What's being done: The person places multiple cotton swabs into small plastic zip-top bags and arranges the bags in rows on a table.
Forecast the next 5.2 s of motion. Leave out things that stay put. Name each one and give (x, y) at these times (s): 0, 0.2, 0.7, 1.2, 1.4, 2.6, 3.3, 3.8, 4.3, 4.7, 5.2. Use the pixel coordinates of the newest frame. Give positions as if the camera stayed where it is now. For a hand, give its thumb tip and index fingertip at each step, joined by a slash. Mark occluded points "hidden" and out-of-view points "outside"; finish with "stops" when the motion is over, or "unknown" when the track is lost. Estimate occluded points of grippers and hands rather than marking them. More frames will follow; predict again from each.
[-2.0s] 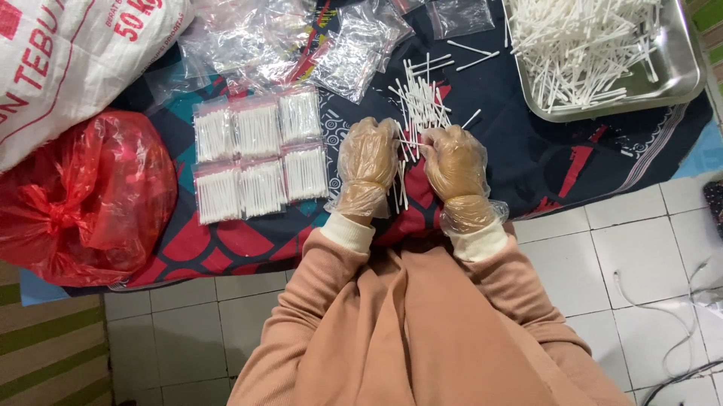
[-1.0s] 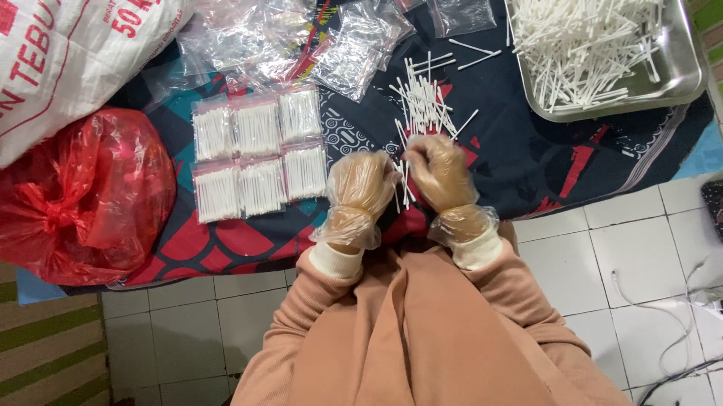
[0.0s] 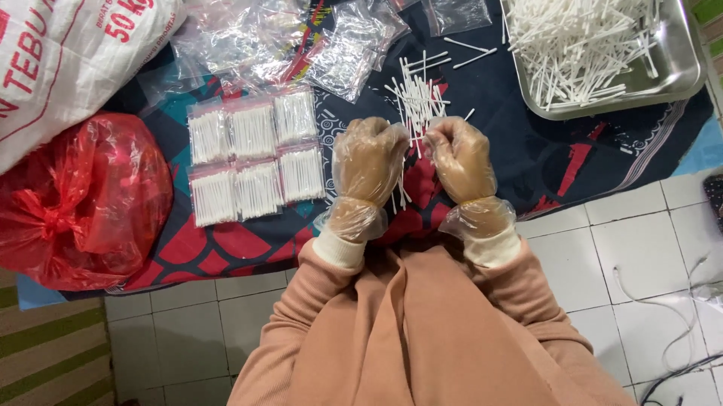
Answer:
white cotton swab: (417, 139) (408, 154) (400, 173) hidden hidden hidden hidden hidden hidden hidden hidden
white cotton swab: hidden hidden hidden hidden hidden (407, 135) (396, 169) hidden hidden hidden hidden
white cotton swab: hidden hidden hidden hidden hidden (375, 130) (375, 130) (375, 130) (391, 135) (407, 148) hidden
left hand: (406, 141)/(400, 146) (410, 175)/(396, 170) (387, 172)/(374, 180) (393, 144)/(394, 124) (402, 144)/(397, 149) (407, 159)/(390, 162) (386, 171)/(376, 182) (376, 153)/(369, 142) (379, 142)/(367, 107) (399, 162)/(398, 167) (378, 142)/(372, 134)
right hand: (431, 131)/(429, 141) (415, 133)/(412, 142) (400, 154)/(407, 156) (414, 151)/(415, 150) (419, 141)/(418, 140) (418, 159)/(426, 157) (405, 171)/(404, 172) (393, 142)/(400, 143) (420, 147)/(414, 147) (416, 136)/(416, 132) (402, 146)/(399, 141)

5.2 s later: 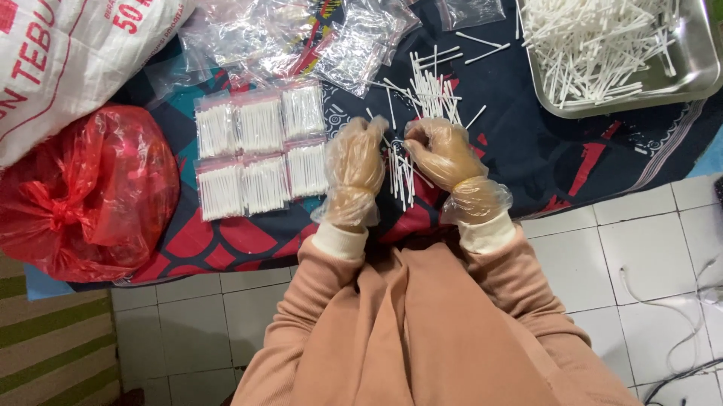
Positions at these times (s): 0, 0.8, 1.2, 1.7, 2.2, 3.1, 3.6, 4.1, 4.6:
white cotton swab: (374, 121) hidden hidden hidden (419, 128) hidden hidden hidden hidden
white cotton swab: (391, 108) (391, 108) (391, 108) (391, 108) (391, 108) (391, 108) (388, 99) (401, 124) (408, 149)
left hand: (386, 139)/(380, 131) (374, 150)/(372, 151) (391, 123)/(393, 140) (378, 123)/(386, 125) (403, 137)/(399, 130) (399, 142)/(385, 145) (384, 123)/(375, 133) (404, 133)/(378, 128) (417, 166)/(406, 169)
right hand: (410, 144)/(407, 138) (406, 143)/(407, 138) (403, 135)/(393, 143) (392, 165)/(396, 167) (419, 133)/(429, 121) (414, 159)/(412, 148) (418, 146)/(411, 140) (416, 137)/(415, 122) (407, 136)/(416, 138)

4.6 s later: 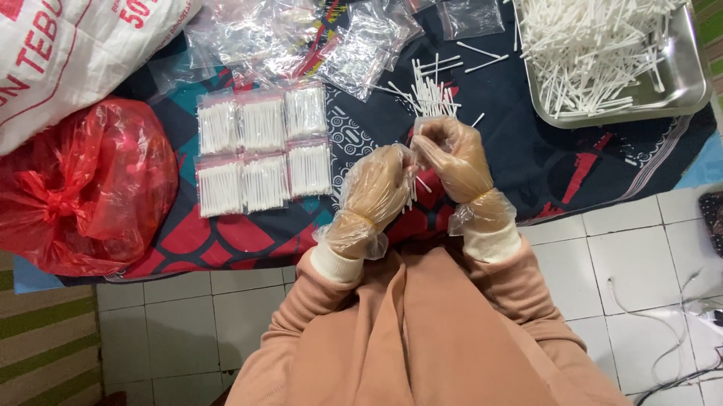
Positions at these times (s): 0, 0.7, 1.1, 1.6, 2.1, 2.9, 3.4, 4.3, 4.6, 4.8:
small bunch of white cotton swabs: (412, 188) (412, 188) (412, 188) (412, 188) (412, 188) (412, 188) (412, 188) (412, 188) (412, 188) (408, 171)
white cotton swab: hidden hidden hidden (415, 114) (418, 143) (404, 160) hidden hidden hidden hidden
white cotton swab: hidden hidden hidden (376, 106) (376, 106) (376, 106) (371, 101) (386, 147) hidden hidden
left hand: (420, 166)/(408, 169) (406, 151)/(401, 160) (396, 159)/(385, 166) (397, 150)/(388, 155) (407, 137)/(402, 139) (402, 159)/(393, 162) (384, 140)/(375, 139) (387, 157)/(381, 159) (394, 172)/(380, 184) (393, 165)/(375, 181)
right hand: (411, 137)/(419, 139) (413, 154)/(416, 149) (418, 128)/(426, 122) (421, 131)/(434, 134) (435, 141)/(433, 139) (406, 142)/(407, 137) (375, 111)/(382, 102) (421, 146)/(416, 138) (424, 167)/(418, 155) (414, 184)/(413, 161)

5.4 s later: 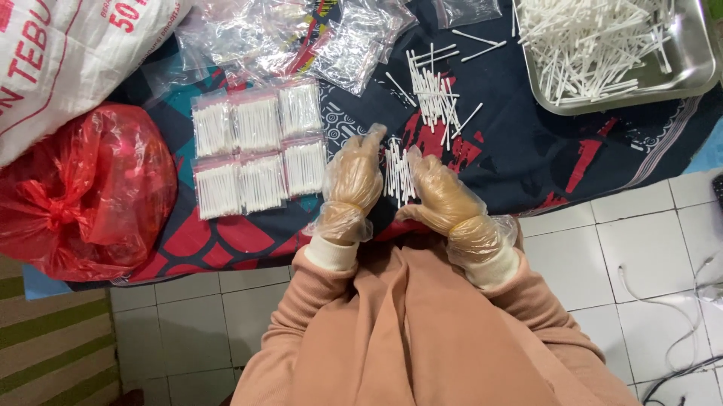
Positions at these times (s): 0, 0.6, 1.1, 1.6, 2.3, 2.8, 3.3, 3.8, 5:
small clear zip-top bag: hidden hidden hidden hidden hidden hidden (349, 57) (354, 55) (390, 70)
white cotton swab: hidden hidden hidden (450, 130) (429, 146) (419, 147) (395, 160) hidden hidden
left hand: (370, 160)/(382, 131) (384, 147)/(383, 119) (394, 148)/(393, 138) (441, 152)/(441, 140) (427, 132)/(420, 130) (398, 152)/(393, 161) (390, 161)/(384, 164) (389, 127)/(367, 83) (384, 109)/(362, 71)
right hand: (396, 225)/(415, 149) (391, 215)/(415, 145) (413, 185)/(420, 152) (452, 147)/(459, 145) (438, 163)/(436, 157) (438, 146)/(441, 139) (400, 150)/(395, 148) (382, 100)/(371, 101) (439, 64)/(421, 61)

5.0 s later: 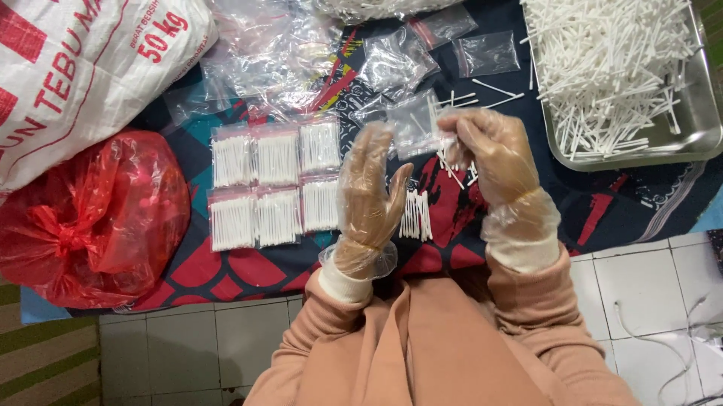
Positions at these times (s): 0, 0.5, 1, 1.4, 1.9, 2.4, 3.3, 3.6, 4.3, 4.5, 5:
small clear zip-top bag: (413, 124) (416, 206) (412, 209) (420, 223) (417, 226) (410, 224) (392, 212) (393, 212) (403, 216) (404, 213) (394, 211)
pinch of white cotton swabs: hidden hidden hidden hidden hidden hidden hidden (424, 203) (450, 204) (441, 207) hidden
left hand: (409, 163)/(391, 129) (412, 192)/(418, 189) (394, 197)/(398, 169) (412, 207)/(423, 180) (422, 222)/(431, 196) (431, 232)/(421, 189) (424, 208)/(399, 184) (430, 212)/(405, 188) (439, 222)/(414, 193) (443, 223)/(422, 193) (433, 219)/(404, 187)
right hand: (462, 122)/(445, 118) (444, 185)/(443, 175) (436, 210)/(442, 198) (429, 239)/(430, 210) (422, 243)/(427, 239) (407, 245)/(413, 238) (427, 212)/(431, 202) (419, 209)/(430, 202) (455, 181)/(457, 168) (465, 190)/(484, 186) (430, 206)/(432, 194)

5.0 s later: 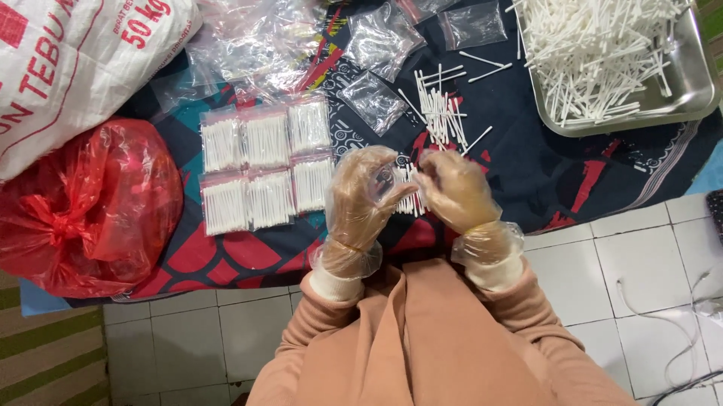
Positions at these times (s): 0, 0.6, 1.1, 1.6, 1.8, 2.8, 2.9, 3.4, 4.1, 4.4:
small clear zip-top bag: (384, 180) (393, 180) (403, 184) (380, 178) (381, 179) (397, 186) (389, 184) (385, 183) (398, 187) (390, 185)
pinch of white cotton swabs: hidden (426, 163) (413, 180) hidden hidden hidden hidden hidden hidden hidden
pinch of white cotton swabs: hidden hidden hidden hidden (420, 173) (404, 179) hidden hidden hidden hidden
left hand: (424, 187)/(393, 155) (425, 187)/(400, 159) (439, 194)/(415, 161) (425, 192)/(390, 150) (420, 190)/(391, 154) (426, 178)/(403, 164) (431, 194)/(405, 162) (425, 190)/(389, 162) (433, 197)/(408, 163) (431, 194)/(401, 162)
right hand: (422, 180)/(424, 168) (430, 172)/(429, 167) (424, 167)/(430, 165) (422, 179)/(428, 160) (424, 181)/(430, 180) (414, 173)/(411, 174) (425, 161)/(422, 159) (425, 181)/(430, 179) (421, 175)/(431, 179) (425, 167)/(422, 170)

